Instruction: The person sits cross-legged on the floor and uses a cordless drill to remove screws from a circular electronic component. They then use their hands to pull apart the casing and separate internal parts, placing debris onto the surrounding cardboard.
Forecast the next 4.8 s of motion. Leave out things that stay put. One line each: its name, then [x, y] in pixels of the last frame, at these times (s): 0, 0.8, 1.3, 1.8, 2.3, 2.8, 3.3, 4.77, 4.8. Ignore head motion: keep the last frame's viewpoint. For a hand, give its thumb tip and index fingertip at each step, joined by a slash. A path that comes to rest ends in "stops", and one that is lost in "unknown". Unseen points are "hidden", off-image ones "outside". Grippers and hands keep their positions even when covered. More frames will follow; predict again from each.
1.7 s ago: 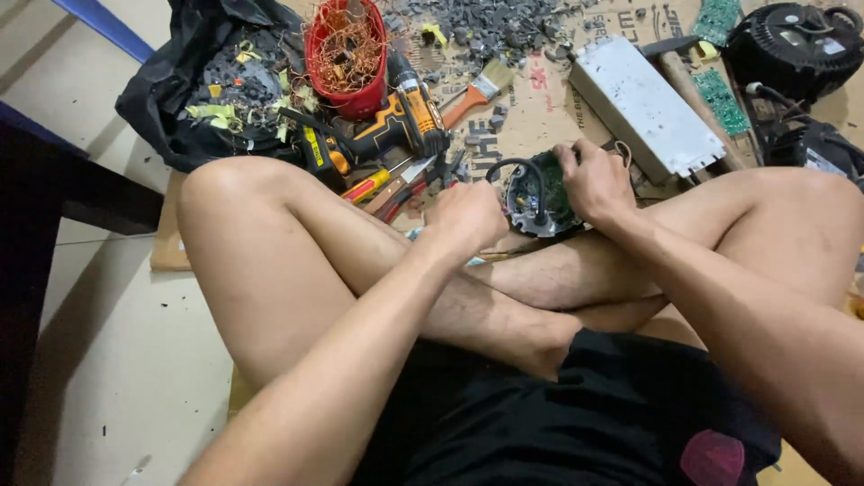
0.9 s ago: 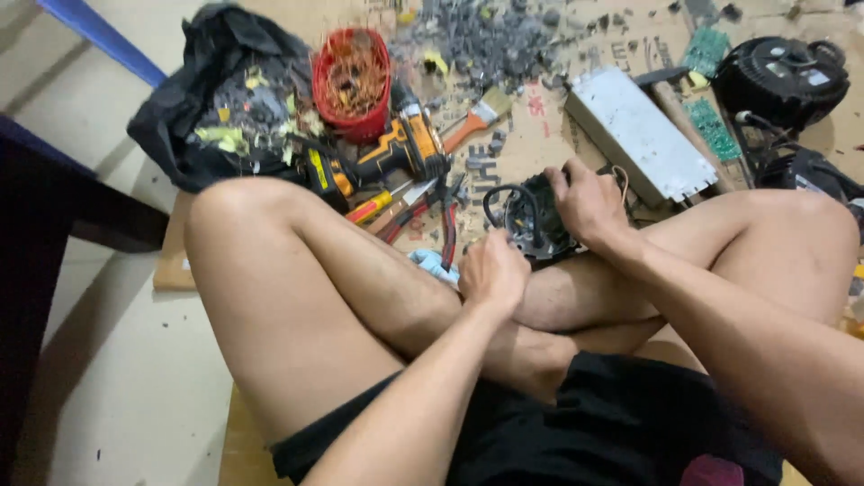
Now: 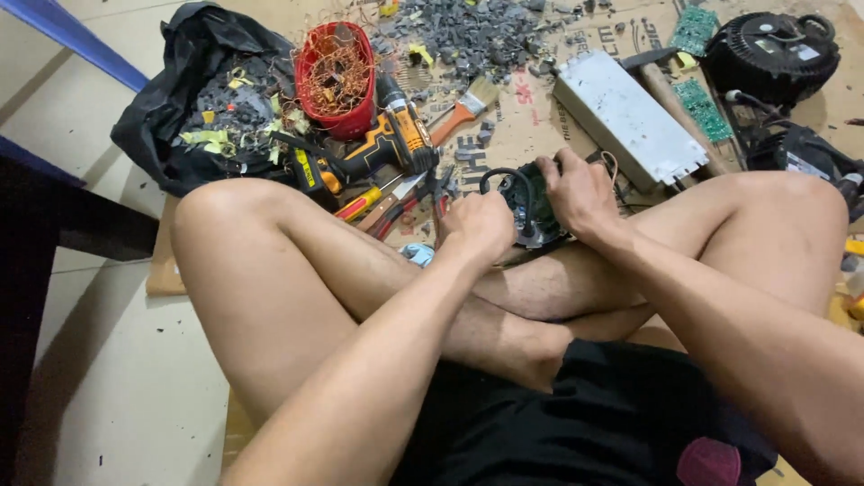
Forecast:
left hand: [497, 221]/[495, 223] [500, 225]/[501, 225] [515, 227]/[514, 235] [488, 234]/[500, 236] [495, 243]/[502, 241] [498, 235]/[505, 234] [490, 231]/[496, 229] [501, 237]/[507, 231] [501, 238]/[508, 230]

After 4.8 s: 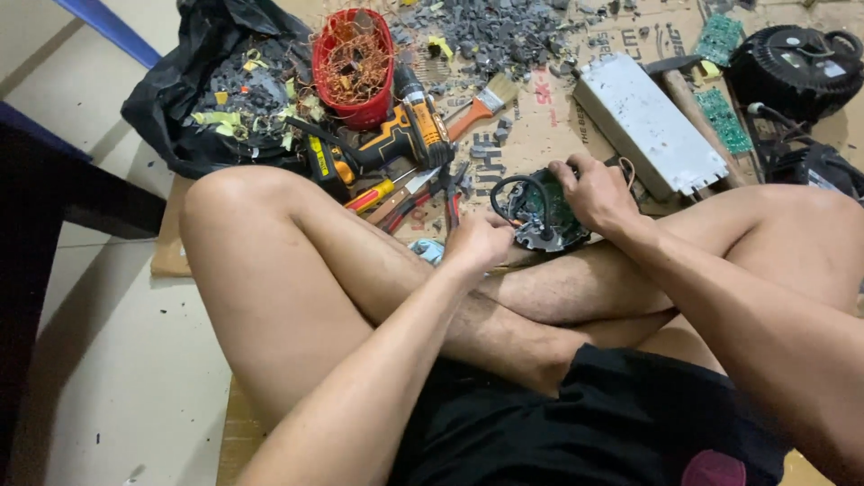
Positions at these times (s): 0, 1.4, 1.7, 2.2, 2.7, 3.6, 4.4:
round black housing with green circuit board: [549, 211] [550, 218] [546, 208] [548, 213] [543, 202] [566, 2] [555, 203]
small screwdriver with pale handle: [513, 228] hidden [508, 228] hidden hidden [477, 203] [504, 229]
left hand: [511, 237]/[517, 229] [507, 234]/[511, 233] [498, 227]/[505, 225] [514, 222]/[511, 223] [515, 225]/[519, 225] [478, 206]/[486, 212] [502, 235]/[501, 230]
right hand: [553, 166]/[562, 173] [549, 212]/[553, 173] [556, 191]/[572, 170] [550, 198]/[555, 176] [556, 182]/[564, 167] [612, 25]/outside [575, 191]/[586, 174]

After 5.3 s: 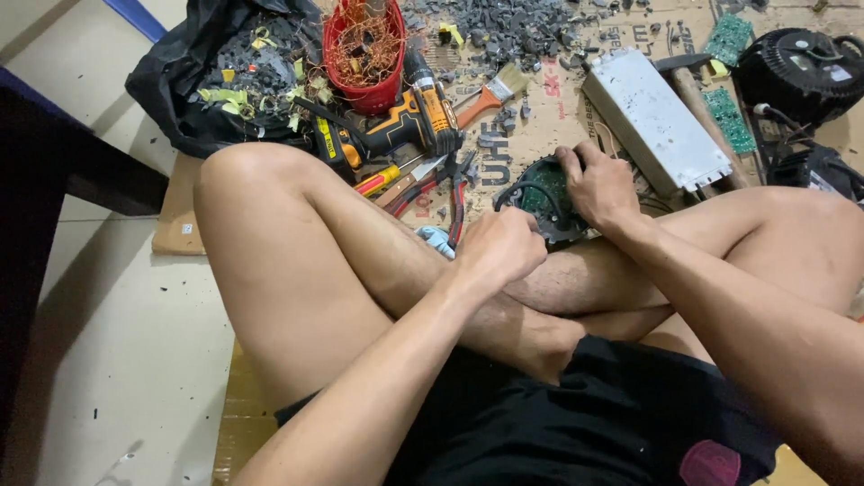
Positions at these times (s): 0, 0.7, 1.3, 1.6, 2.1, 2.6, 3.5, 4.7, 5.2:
left hand: [530, 241]/[539, 247] [547, 239]/[539, 238] [539, 240]/[540, 242] [546, 233]/[536, 243] [540, 237]/[530, 251] [546, 226]/[530, 244] [530, 222]/[525, 225] [518, 218]/[524, 220] [522, 210]/[528, 211]
right hand: [561, 152]/[572, 162] [560, 156]/[567, 166] [566, 143]/[578, 154] [546, 145]/[572, 163] [550, 145]/[571, 164] [542, 142]/[572, 159] [569, 141]/[587, 169] [549, 158]/[574, 179] [555, 155]/[592, 180]

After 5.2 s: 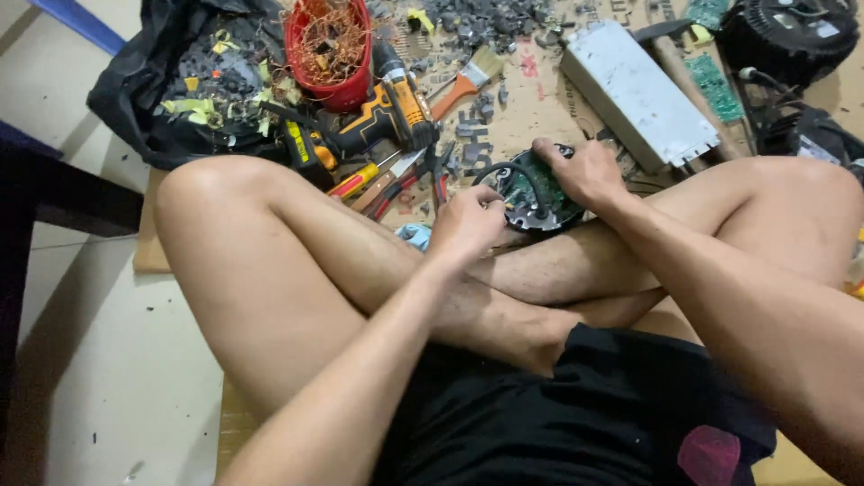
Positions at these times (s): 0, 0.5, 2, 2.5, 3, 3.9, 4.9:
small screwdriver with pale handle: [501, 205] hidden hidden [498, 214] [502, 219] [508, 228] hidden
left hand: [497, 205]/[505, 204] [494, 214]/[499, 210] [495, 220]/[507, 221] [491, 220]/[496, 213] [502, 230]/[511, 229] [501, 218]/[510, 218] [491, 222]/[499, 219]
right hand: [529, 145]/[570, 167] [526, 143]/[556, 167] [521, 151]/[546, 175] stops

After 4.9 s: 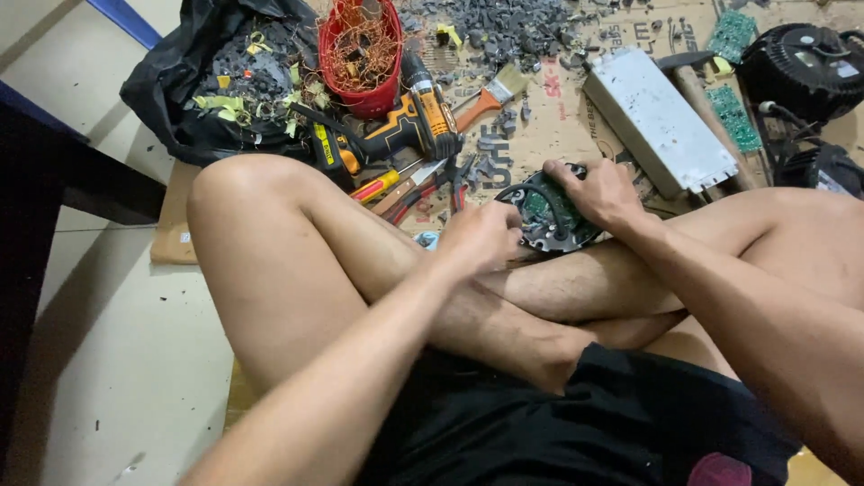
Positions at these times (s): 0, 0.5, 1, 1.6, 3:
small screwdriver with pale handle: hidden hidden [518, 236] [526, 240] [516, 212]
left hand: [513, 235]/[519, 233] [526, 225]/[532, 223] [516, 224]/[512, 227] [520, 234]/[526, 233] [508, 218]/[513, 217]
right hand: [540, 165]/[569, 188] [551, 162]/[573, 188] [548, 163]/[574, 185] [560, 173]/[565, 177] [572, 166]/[574, 175]

